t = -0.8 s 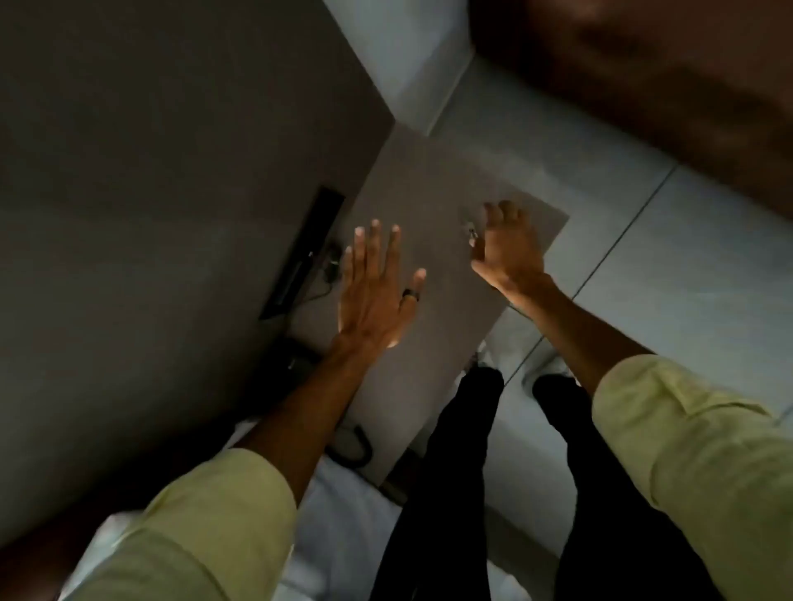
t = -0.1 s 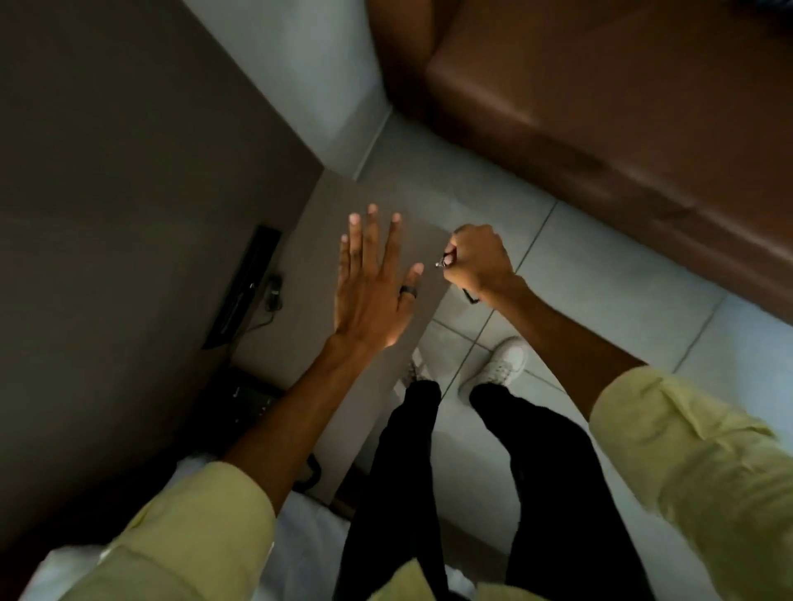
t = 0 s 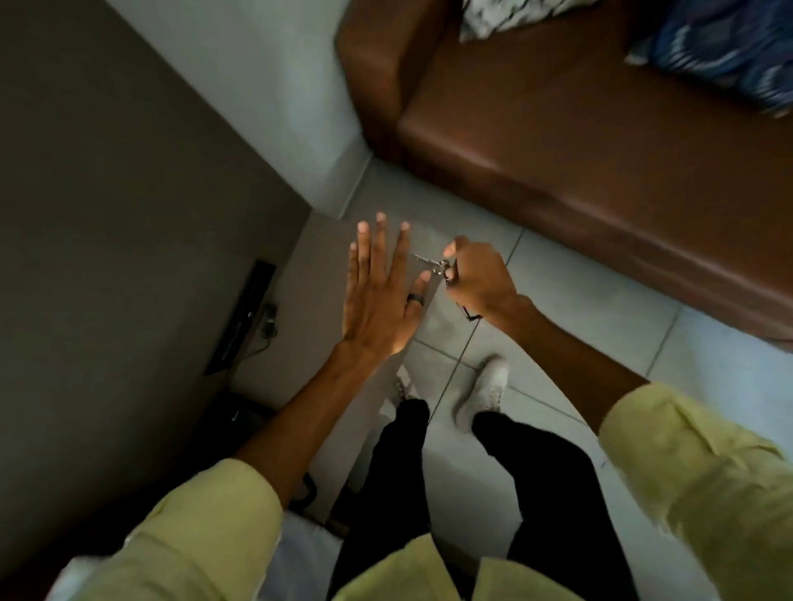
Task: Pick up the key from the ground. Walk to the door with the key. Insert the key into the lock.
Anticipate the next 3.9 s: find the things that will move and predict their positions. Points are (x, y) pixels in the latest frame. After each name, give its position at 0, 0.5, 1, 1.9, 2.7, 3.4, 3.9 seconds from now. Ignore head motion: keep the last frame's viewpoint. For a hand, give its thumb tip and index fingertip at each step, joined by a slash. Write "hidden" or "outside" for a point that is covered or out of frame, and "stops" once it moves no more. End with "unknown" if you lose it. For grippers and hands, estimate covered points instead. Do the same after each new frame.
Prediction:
key with black tag: (449, 275) outside hidden hidden hidden hidden hidden
right hand: (452, 279)/(449, 257) outside unknown

